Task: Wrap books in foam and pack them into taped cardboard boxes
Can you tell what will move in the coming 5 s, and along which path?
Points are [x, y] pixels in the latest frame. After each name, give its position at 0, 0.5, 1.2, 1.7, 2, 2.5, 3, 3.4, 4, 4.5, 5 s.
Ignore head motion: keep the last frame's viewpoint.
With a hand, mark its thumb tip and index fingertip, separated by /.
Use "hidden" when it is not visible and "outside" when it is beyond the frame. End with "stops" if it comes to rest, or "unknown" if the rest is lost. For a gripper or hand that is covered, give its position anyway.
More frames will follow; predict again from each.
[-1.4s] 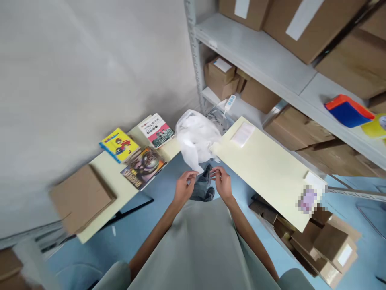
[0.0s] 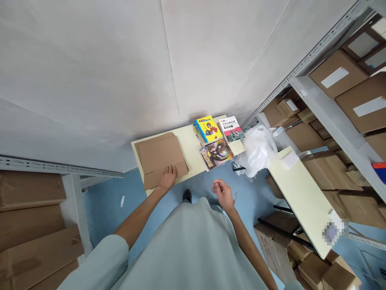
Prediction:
brown cardboard box: [160, 159] [155, 135] [280, 181] [303, 197] [319, 196] [315, 188] [323, 187] [326, 191] [314, 181] [321, 193] [319, 193]
left hand: [176, 174]/[176, 165] [142, 133]/[141, 134] [308, 178]/[289, 168] [330, 190]/[314, 181] [339, 184]/[324, 176] [328, 170]/[321, 163] [335, 173]/[324, 168] [340, 179]/[328, 172] [337, 176]/[329, 176] [328, 181]/[322, 181] [321, 182]/[318, 181]
right hand: [215, 181]/[212, 183] [224, 164]/[220, 164] [328, 209]/[316, 202] [341, 221]/[333, 218] [349, 214]/[343, 214] [345, 202]/[332, 202] [368, 203]/[356, 206] [367, 207]/[356, 210] [328, 199]/[324, 189] [346, 207]/[340, 206] [341, 206]/[342, 206]

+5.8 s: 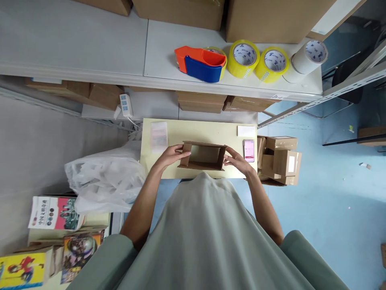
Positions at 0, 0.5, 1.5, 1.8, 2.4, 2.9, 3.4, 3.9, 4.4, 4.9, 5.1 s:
brown cardboard box: [203, 156] [205, 157] [209, 153] [209, 152] [208, 154] [207, 154] [207, 154] [207, 153] [206, 153] [208, 151] [208, 150]
left hand: [191, 152]/[188, 148] [195, 155]/[190, 152] [199, 170]/[190, 134] [201, 163]/[197, 139] [194, 154]/[196, 153] [192, 154]/[191, 151] [192, 154]/[191, 152] [197, 153]/[189, 150] [193, 152]/[186, 152] [195, 148]/[189, 148] [193, 148]/[189, 148]
right hand: [224, 155]/[222, 145] [217, 154]/[220, 145] [222, 168]/[233, 135] [221, 160]/[223, 140] [223, 155]/[221, 154] [223, 153]/[224, 155] [221, 153]/[224, 155] [217, 152]/[224, 153] [225, 153]/[227, 154] stops

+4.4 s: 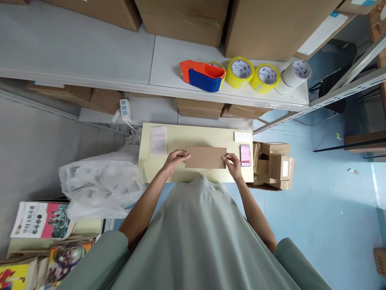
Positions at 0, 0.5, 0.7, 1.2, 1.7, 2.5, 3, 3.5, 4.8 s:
brown cardboard box: [206, 157] [207, 155] [207, 154] [204, 156] [204, 156] [204, 156] [204, 156] [204, 156] [194, 154]
orange and blue tape dispenser: [203, 76] [203, 76] [203, 76] [203, 76] [204, 76] [194, 125] [189, 142] [190, 159] [202, 153]
left hand: [193, 155]/[185, 156] [194, 152]/[189, 152] [193, 152]/[189, 153] [182, 134]/[181, 136] [172, 102]/[182, 102] [130, 137]/[134, 123] [136, 153]/[136, 142] [147, 156]/[159, 152] [189, 150]/[188, 155]
right hand: [223, 157]/[226, 158] [224, 154]/[226, 156] [224, 154]/[225, 156] [234, 134]/[237, 142] [205, 77]/[212, 70] [183, 140]/[194, 121] [176, 158]/[183, 137] [180, 173]/[190, 154] [191, 153]/[210, 156]

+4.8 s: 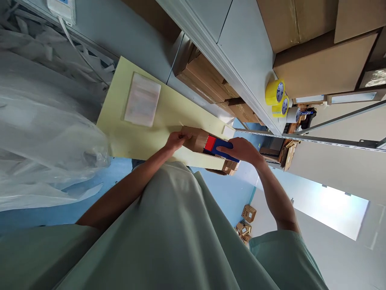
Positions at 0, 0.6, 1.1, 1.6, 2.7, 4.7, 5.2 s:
brown cardboard box: [200, 141] [200, 142] [201, 142] [201, 144] [212, 149] hidden [206, 145]
left hand: [195, 135]/[188, 139] [192, 146]/[191, 133] [205, 154]/[199, 136] [206, 151]/[212, 137] [204, 145]/[199, 131] unknown
right hand: [216, 146]/[228, 154] [215, 148]/[227, 153] [213, 149]/[226, 152] [213, 151]/[225, 153] [214, 151]/[219, 151] unknown

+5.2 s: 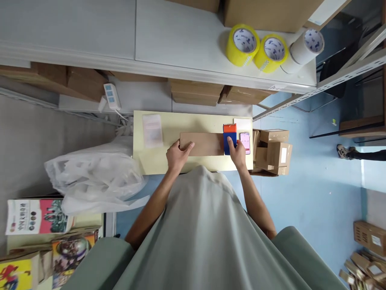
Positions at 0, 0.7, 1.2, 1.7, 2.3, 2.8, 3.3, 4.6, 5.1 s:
brown cardboard box: [202, 144] [194, 148] [194, 148] [197, 145] [198, 146] [198, 132] [197, 140] stops
orange and blue tape dispenser: [230, 139] [197, 64] [187, 44] [190, 45] stops
left hand: [192, 144]/[186, 146] [180, 91]/[183, 79] [167, 99]/[169, 90] [190, 144]/[180, 143] [177, 142]/[180, 148] [178, 154]/[182, 150] [175, 144]/[175, 134] [175, 142]/[176, 142] [173, 142]/[172, 142]
right hand: [228, 137]/[229, 146] [195, 79]/[206, 68] [196, 59]/[201, 42] [206, 146]/[219, 142] [218, 144]/[214, 142] [219, 149]/[216, 147] [218, 138]/[217, 137] [216, 139]/[218, 145] [224, 140]/[223, 147]

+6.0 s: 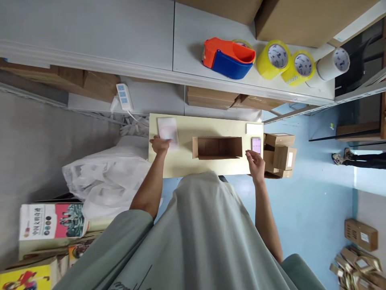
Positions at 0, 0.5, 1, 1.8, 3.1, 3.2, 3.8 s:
book wrapped in white foam: [168, 132] [181, 123] [237, 151] [230, 148] [216, 146] stops
left hand: [172, 137]/[161, 138] [174, 136]/[170, 135] [217, 153]/[220, 152] [220, 148]/[227, 137] [202, 153]/[200, 145] [201, 154]/[200, 145] [203, 156]/[205, 148]
right hand: [247, 153]/[246, 152] [226, 149]/[223, 145] [237, 152]/[232, 143] [239, 148]/[242, 142] [237, 147]/[235, 149] [236, 146]/[235, 148] [234, 132]/[230, 133]

